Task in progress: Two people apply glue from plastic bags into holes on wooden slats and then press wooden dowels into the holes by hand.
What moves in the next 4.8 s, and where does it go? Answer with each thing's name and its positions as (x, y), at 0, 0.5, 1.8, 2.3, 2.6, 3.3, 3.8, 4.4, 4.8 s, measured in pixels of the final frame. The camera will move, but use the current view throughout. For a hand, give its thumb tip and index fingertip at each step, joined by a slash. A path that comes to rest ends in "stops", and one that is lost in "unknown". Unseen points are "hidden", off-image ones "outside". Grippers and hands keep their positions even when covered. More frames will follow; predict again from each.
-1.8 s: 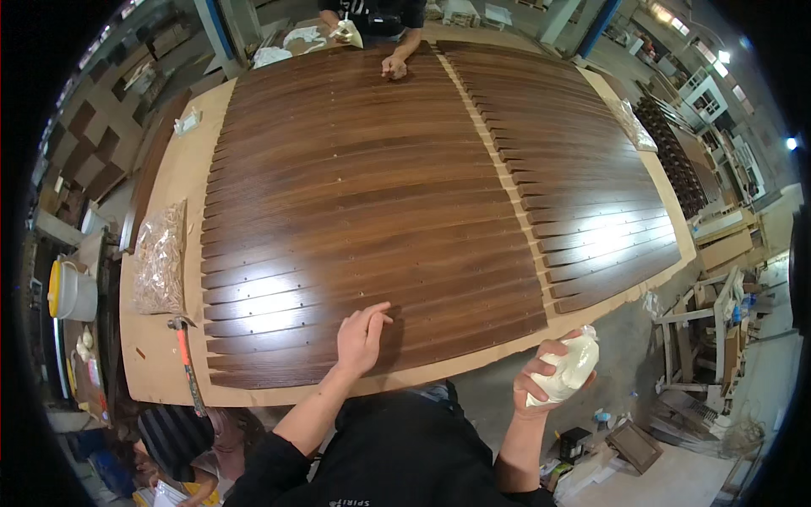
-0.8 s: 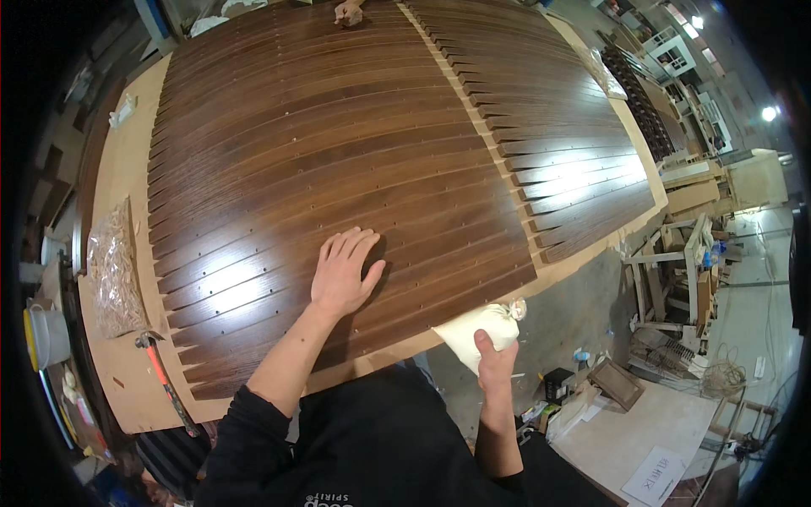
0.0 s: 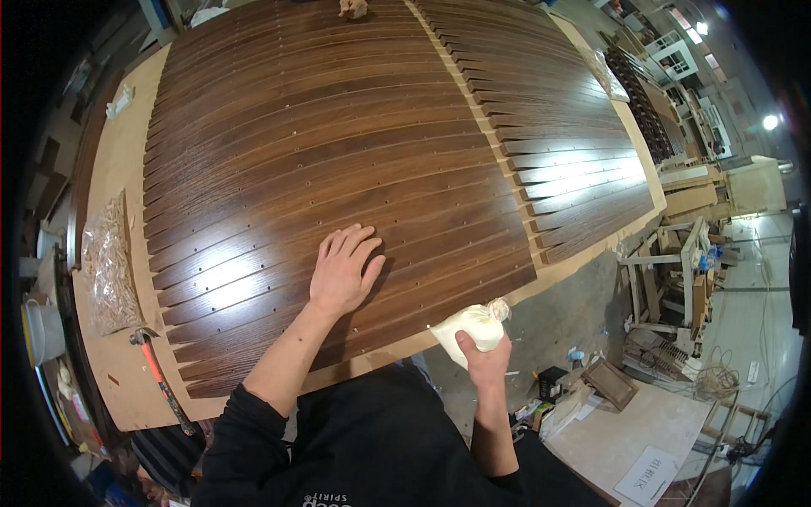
plastic bag of cream-colored glue: (470, 331) (470, 310) (462, 286) (489, 283) (531, 296) (463, 269) (458, 265) (468, 247) (451, 242)
right hand: (460, 333)/(475, 316) (459, 312)/(475, 295) (449, 288)/(465, 272) (510, 273)/(490, 261) (568, 295)/(530, 255) (451, 268)/(469, 249) (443, 267)/(460, 246) (461, 244)/(476, 225) (440, 242)/(454, 222)

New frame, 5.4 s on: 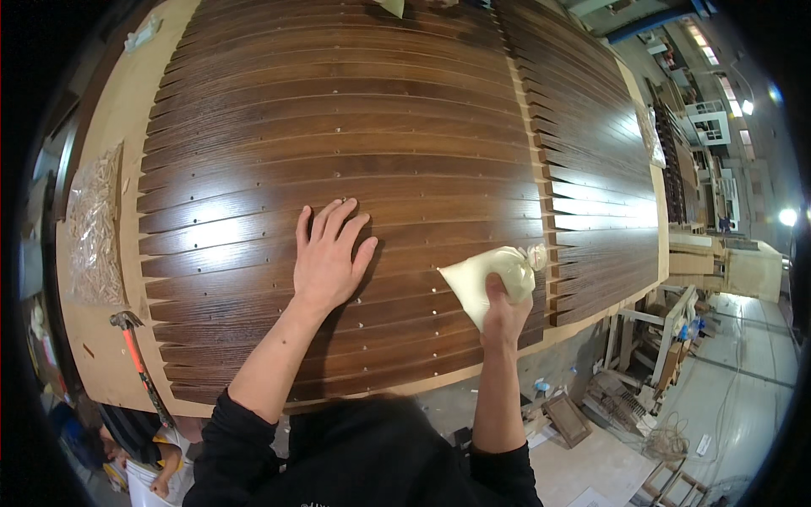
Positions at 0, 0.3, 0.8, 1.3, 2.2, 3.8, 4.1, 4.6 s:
plastic bag of cream-colored glue: (488, 281) (480, 275) (489, 267) (473, 248) (473, 224) (472, 179) (466, 177) (473, 158)
right hand: (488, 273)/(501, 257) (474, 269)/(487, 252) (488, 257)/(501, 242) (467, 238)/(483, 226) (466, 212)/(480, 202) (472, 161)/(484, 156) (461, 163)/(474, 156) (475, 142)/(482, 137)

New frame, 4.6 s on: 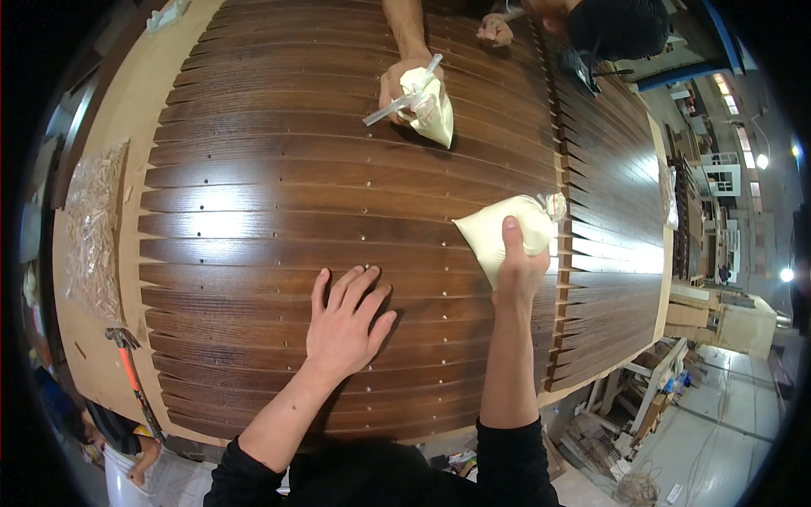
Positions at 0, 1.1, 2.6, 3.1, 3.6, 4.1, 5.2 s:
plastic bag of cream-colored glue: (504, 233) (499, 203) hidden (494, 160) (523, 221) (531, 227) (522, 428)
left hand: (387, 317)/(384, 289) (389, 320)/(384, 293) (388, 324)/(384, 295) (389, 327)/(384, 298) (383, 324)/(378, 295) (429, 197)/(436, 153) (451, 267)/(457, 230)
right hand: (510, 219)/(516, 210) (500, 187)/(509, 179) unknown

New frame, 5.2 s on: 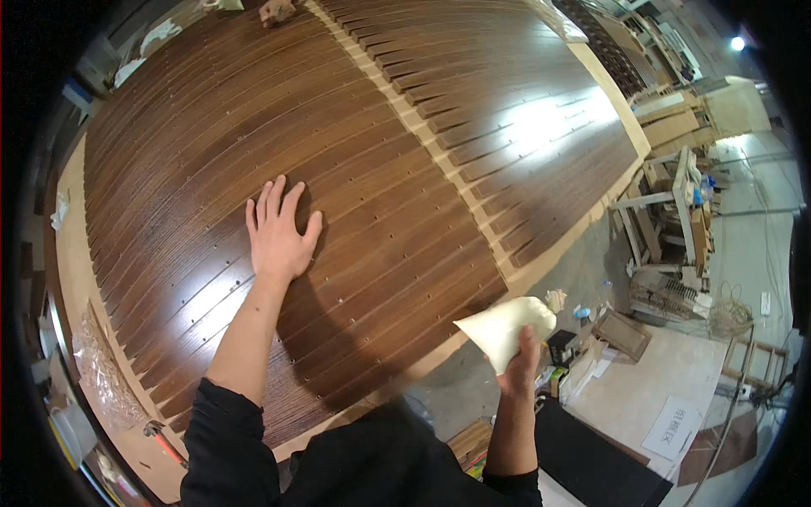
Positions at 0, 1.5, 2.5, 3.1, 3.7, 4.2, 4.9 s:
plastic bag of cream-colored glue: (507, 328) (488, 321) (480, 301) (473, 285) (473, 277) (458, 256) (452, 238)
right hand: (531, 325)/(515, 302) (481, 319)/(494, 300) (472, 299)/(485, 279) (466, 282)/(484, 261) (462, 272)/(480, 250) (451, 249)/(470, 230) (446, 230)/(463, 211)

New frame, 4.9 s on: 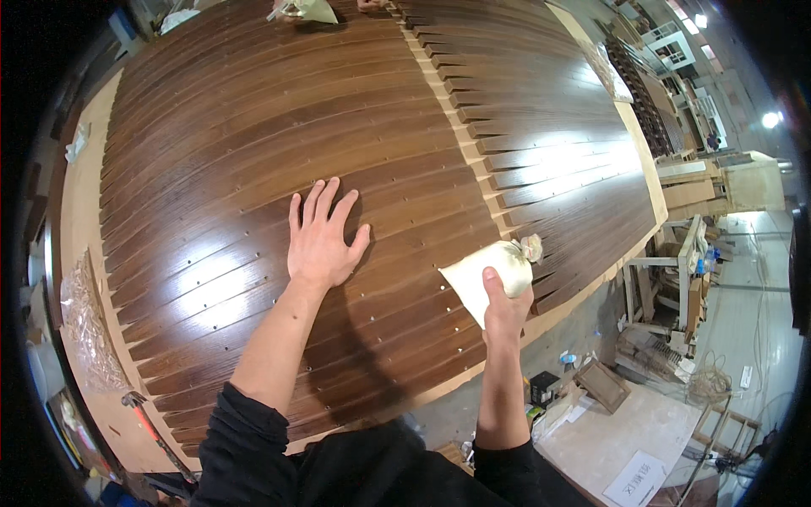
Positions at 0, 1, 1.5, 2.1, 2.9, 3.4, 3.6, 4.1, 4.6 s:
plastic bag of cream-colored glue: (488, 276) (477, 247) (470, 246) (462, 224) (459, 202) (467, 202) (460, 187) (443, 178) (459, 170)
right hand: (486, 269)/(502, 253) (472, 239)/(490, 221) (467, 238)/(484, 220) (459, 212)/(473, 197) (457, 185)/(472, 177) (464, 182)/(477, 177) (461, 167)/(472, 163) (436, 163)/(451, 155) (455, 154)/(468, 148)

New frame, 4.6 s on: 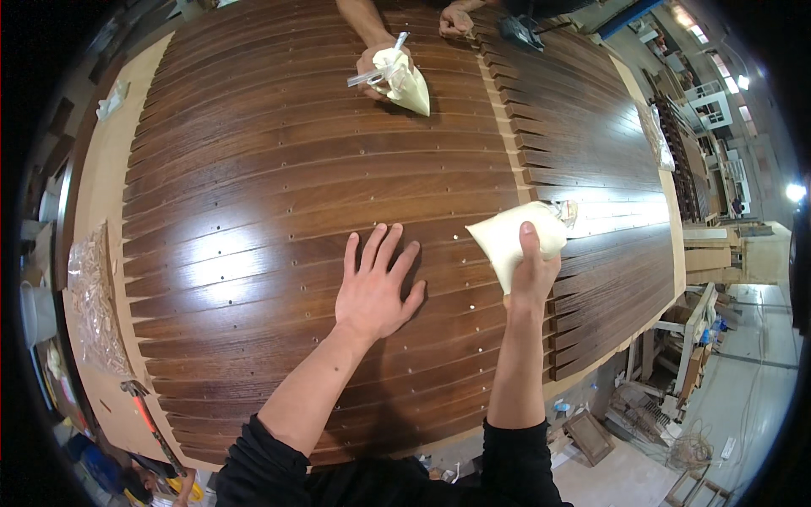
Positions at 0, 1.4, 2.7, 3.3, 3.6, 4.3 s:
plastic bag of cream-colored glue: (517, 238) (501, 196) (490, 170) (557, 278) (567, 409) (550, 447)
left hand: (421, 286)/(412, 244) (421, 288)/(414, 249) (422, 289)/(414, 250) (421, 287)/(413, 247) (406, 275)/(400, 232) (421, 190)/(419, 159)
right hand: (519, 223)/(529, 215) (502, 178)/(512, 168) (488, 152)/(500, 148) (591, 281)/(563, 241) (591, 418)/(588, 382) (567, 451)/(567, 425)

